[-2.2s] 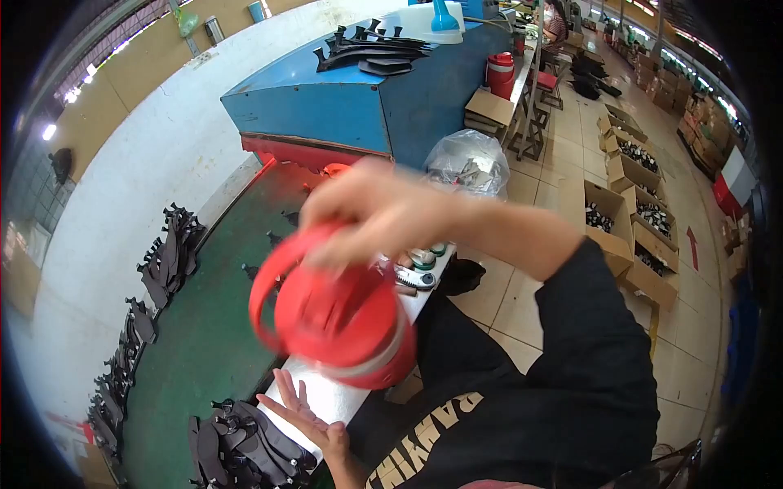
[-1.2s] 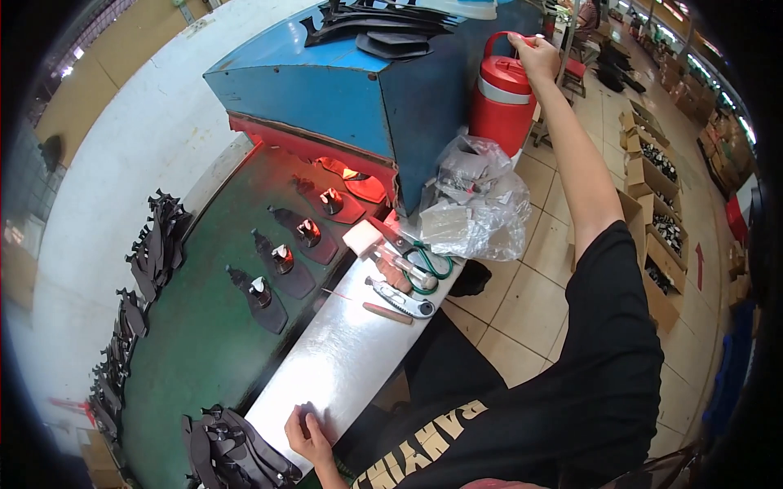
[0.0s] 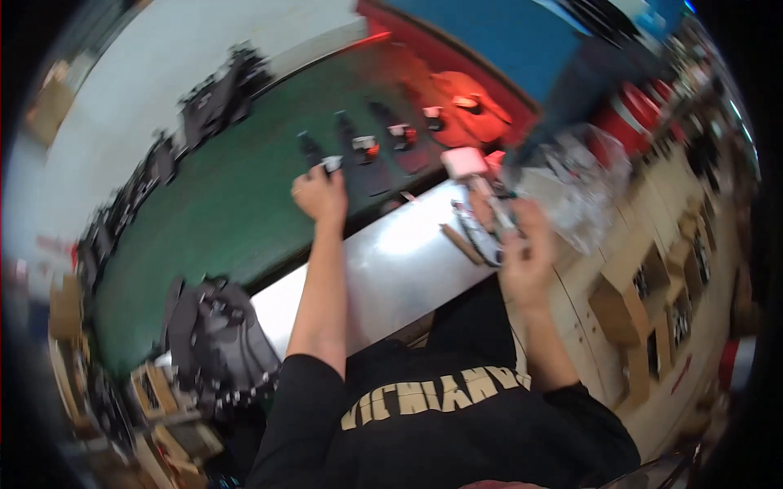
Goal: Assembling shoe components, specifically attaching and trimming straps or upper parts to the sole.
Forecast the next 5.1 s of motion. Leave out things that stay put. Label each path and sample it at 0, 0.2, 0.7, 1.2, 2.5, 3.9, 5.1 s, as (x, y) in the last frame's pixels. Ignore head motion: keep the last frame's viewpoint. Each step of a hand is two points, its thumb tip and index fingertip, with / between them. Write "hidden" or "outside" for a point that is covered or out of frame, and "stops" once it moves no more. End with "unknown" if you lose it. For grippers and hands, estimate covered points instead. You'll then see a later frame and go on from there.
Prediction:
black square-toe sole: (316, 159) (304, 187) (432, 285) (385, 329) (407, 339) (406, 330) (379, 319)
glossy black heel: (330, 166) (286, 174) (364, 309) (345, 331) (366, 342) (368, 330) (333, 343)
left hand: (338, 172)/(321, 168) (293, 179)/(280, 173) (352, 314)/(354, 295) (345, 337)/(338, 312) (358, 360)/(359, 335) (359, 335)/(358, 306) (334, 333)/(335, 326)
right hand: (512, 235)/(517, 207) (457, 277)/(451, 253) (438, 281)/(426, 264) (403, 345)/(384, 308) (403, 351)/(381, 327) (397, 351)/(392, 337) (404, 283)/(398, 264)

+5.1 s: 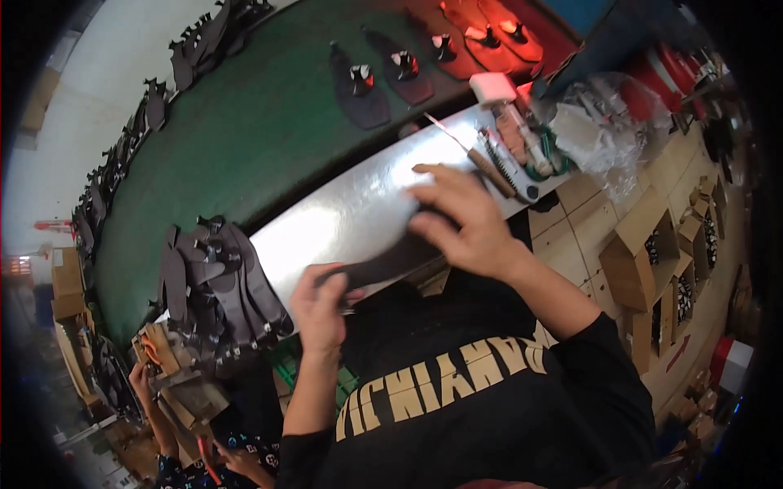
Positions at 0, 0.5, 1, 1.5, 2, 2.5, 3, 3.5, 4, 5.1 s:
black square-toe sole: (391, 260) (362, 209) (377, 211) (394, 202) (330, 173) (203, 264) stops
glossy black heel: (336, 287) (349, 282) (363, 285) (343, 291) (344, 287) (237, 285) stops
wooden-handled awl: (477, 159) (443, 209) (385, 251) (381, 275) (356, 285) (346, 258) (381, 269) (370, 281) (365, 254) (376, 199)
black sole with heel: hidden (305, 367) (305, 367) (305, 367) (305, 367) (305, 367) (316, 357) (319, 368) (293, 293) (372, 299)
black sole with heel: hidden hidden (325, 366) (325, 366) (325, 366) (325, 366) (325, 366) (332, 366) (331, 296) (361, 248)
left hand: (338, 276)/(339, 267) (328, 259)/(341, 254) (341, 255)/(355, 259) (285, 275)/(335, 276) (283, 261)/(322, 262) (187, 391)/(184, 374) (333, 364)/(303, 353) (338, 378)/(319, 373) (312, 306)/(312, 306) (372, 275)/(343, 223)
right hand: (423, 218)/(416, 194) (440, 215)/(420, 198) (400, 267)/(383, 251) (395, 284)/(385, 284) (378, 290)/(374, 292) (362, 266)/(363, 274) (391, 273)/(390, 279) (385, 283)/(386, 285) (370, 274)/(360, 224) (365, 223)/(351, 214)

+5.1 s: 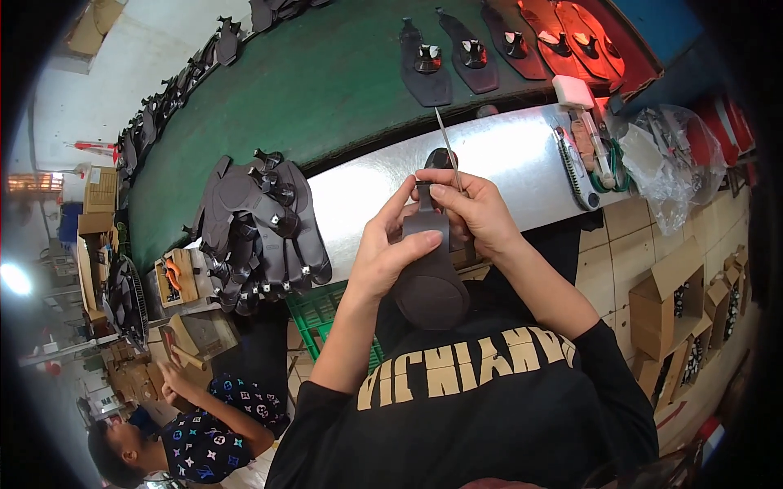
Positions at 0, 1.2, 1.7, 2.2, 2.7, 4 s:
wooden-handled awl: (454, 165) (499, 165) stops
black sole with heel: (427, 263) (388, 292) (410, 297) (412, 297) (413, 303) (414, 304)
silver utility knife: (576, 169) (555, 144) (445, 276) (450, 272) (447, 278) (454, 280)
left hand: (434, 238)/(411, 184) (389, 280)/(397, 243) (419, 315)/(417, 270) (424, 318)/(420, 271) (426, 323)/(419, 280) (429, 323)/(425, 285)
right hand: (435, 188)/(421, 177) (559, 154)/(563, 137) (456, 293)/(429, 250) (454, 290)/(431, 258) (452, 295)/(428, 264) (457, 296)/(436, 268)

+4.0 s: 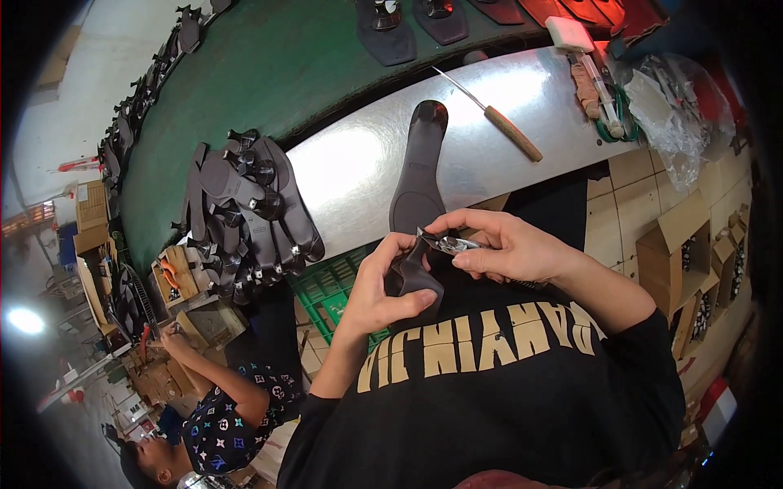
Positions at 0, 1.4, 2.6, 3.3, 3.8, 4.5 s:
black sole with heel: (414, 275) (407, 278) (361, 264) (215, 203) hidden hidden
black sole with heel: (418, 171) (418, 171) (418, 171) (418, 171) (421, 200) (403, 228)
silver utility knife: (455, 246) (460, 255) (545, 84) (571, 107) stops
left hand: (431, 296)/(423, 253) (409, 295)/(423, 257) (319, 221)/(342, 206) (216, 250)/(184, 258) (423, 132)/(422, 113) (388, 168)/(394, 143)
right hand: (459, 265)/(434, 234) (460, 265)/(427, 238) (545, 86)/(541, 56) (493, 125)/(487, 94) (498, 115)/(494, 86) (419, 223)/(413, 188)

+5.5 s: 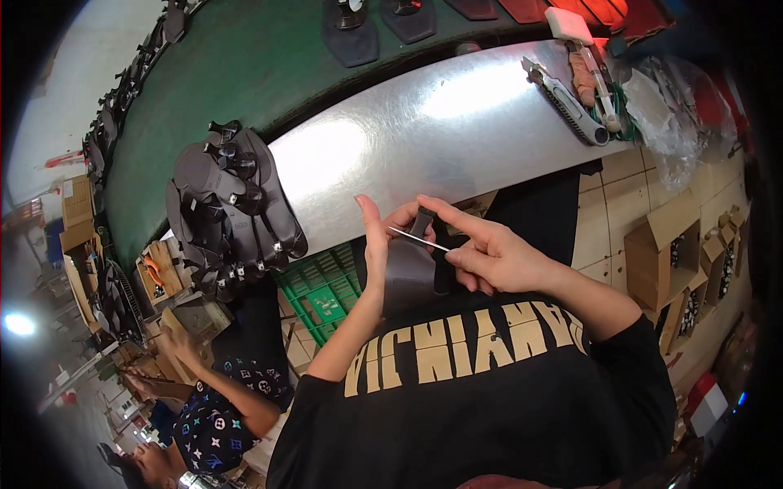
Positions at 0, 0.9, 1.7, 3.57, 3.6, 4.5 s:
wooden-handled awl: (438, 247) (450, 267) (449, 267) (551, 113) stops
black sole with heel: (414, 259) (422, 288) (424, 289) hidden hidden hidden
black square-toe sole: (351, 31) (351, 31) (351, 31) (308, 4) outside (506, 188)
glossy black heel: (350, 13) (350, 13) (350, 13) (327, 11) (330, 9) (430, 201)
left hand: (356, 196)/(432, 212) (377, 233)/(438, 258) (388, 235)/(432, 256) (341, 21)/(320, 16) (338, 23)/(321, 17) (398, 193)/(416, 169)
right hand: (455, 257)/(427, 204) (460, 278)/(438, 244) (461, 276)/(435, 239) (478, 120)/(464, 105) (475, 121)/(462, 107) (503, 168)/(519, 143)

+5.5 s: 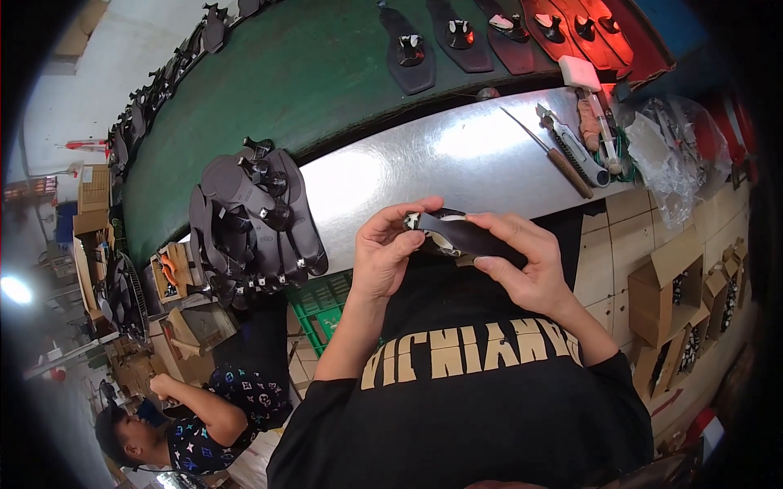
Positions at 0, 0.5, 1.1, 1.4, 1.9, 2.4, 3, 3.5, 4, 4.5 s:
black square-toe sole: (475, 238) (471, 242) (470, 245) (478, 252) (478, 256) (477, 252) (475, 256) (475, 251) (479, 252) (459, 252)
glossy black heel: (428, 230) (425, 231) (427, 233) (435, 239) (440, 246) (443, 235) (439, 237) (433, 241) (436, 261) (421, 264)
left hand: (420, 237)/(422, 206) (420, 240)/(422, 209) (425, 252)/(425, 219) (422, 257)/(428, 227) (422, 263)/(437, 233) (425, 248)/(440, 216) (429, 248)/(439, 215) (421, 232)/(432, 201) (433, 237)/(449, 234) (427, 236)/(430, 235)
right hand: (483, 260)/(475, 217) (479, 265)/(469, 221) (480, 264)/(467, 225) (480, 269)/(469, 228) (473, 269)/(462, 231) (471, 262)/(461, 243) (461, 277)/(460, 255) (466, 265)/(465, 248) (467, 254)/(481, 247) (465, 237)/(473, 239)

